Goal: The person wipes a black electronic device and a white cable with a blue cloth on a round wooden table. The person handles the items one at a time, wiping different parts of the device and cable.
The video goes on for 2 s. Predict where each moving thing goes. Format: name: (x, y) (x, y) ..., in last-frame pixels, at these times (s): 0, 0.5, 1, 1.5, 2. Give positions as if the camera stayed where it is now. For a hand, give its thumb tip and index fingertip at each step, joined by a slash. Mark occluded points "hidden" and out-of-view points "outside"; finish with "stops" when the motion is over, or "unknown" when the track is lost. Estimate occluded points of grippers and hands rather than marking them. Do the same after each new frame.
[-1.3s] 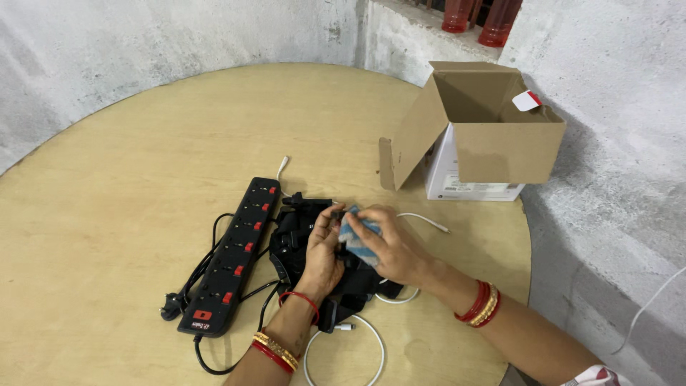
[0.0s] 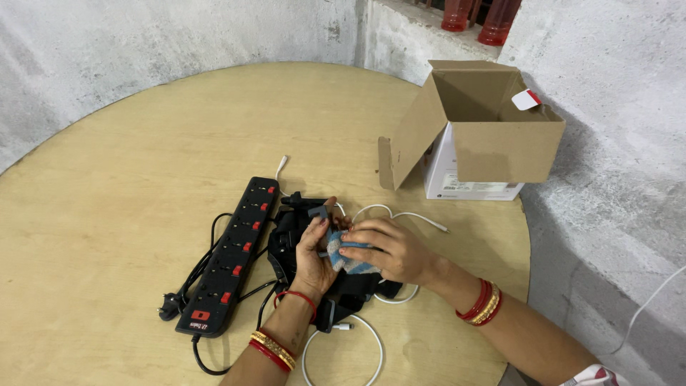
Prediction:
blue and white cloth: (349, 252) (359, 245) (363, 232) (395, 218) (379, 238)
small black clamp-like device: (324, 228) (331, 230) (346, 223) (363, 237) (352, 246)
left hand: (325, 223)/(334, 200) (321, 219)/(341, 209) (340, 233)/(342, 222) (354, 243)/(355, 227) (348, 237)/(361, 235)
right hand: (366, 255)/(342, 250) (364, 246)/(347, 241) (363, 237)/(344, 238) (384, 225)/(382, 204) (391, 238)/(360, 206)

